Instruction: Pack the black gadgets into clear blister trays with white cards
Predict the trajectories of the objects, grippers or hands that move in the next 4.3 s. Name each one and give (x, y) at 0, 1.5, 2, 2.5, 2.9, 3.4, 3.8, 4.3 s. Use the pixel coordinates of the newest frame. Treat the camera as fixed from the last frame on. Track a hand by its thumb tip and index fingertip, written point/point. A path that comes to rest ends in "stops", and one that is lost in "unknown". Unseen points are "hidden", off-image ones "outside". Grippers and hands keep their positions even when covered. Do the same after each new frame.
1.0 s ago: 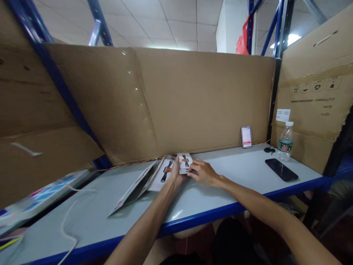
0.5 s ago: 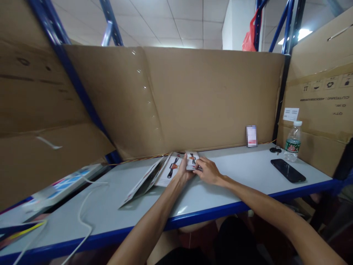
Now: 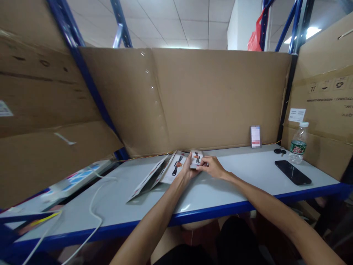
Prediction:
white printed card with yellow back: (197, 159) (196, 160) (196, 167) (248, 152) (238, 162) stops
black gadget: hidden hidden hidden hidden (196, 159) (205, 159) (209, 160) (212, 163)
clear plastic blister tray: hidden hidden hidden hidden (201, 162) (204, 163) (207, 162) (195, 153)
right hand: (196, 169)/(200, 169) (200, 170)/(198, 171) (199, 185)/(198, 187) (283, 158)/(278, 161) (237, 173)/(235, 176) (205, 151)/(203, 159) (209, 152)/(207, 157) (209, 158)/(209, 159)

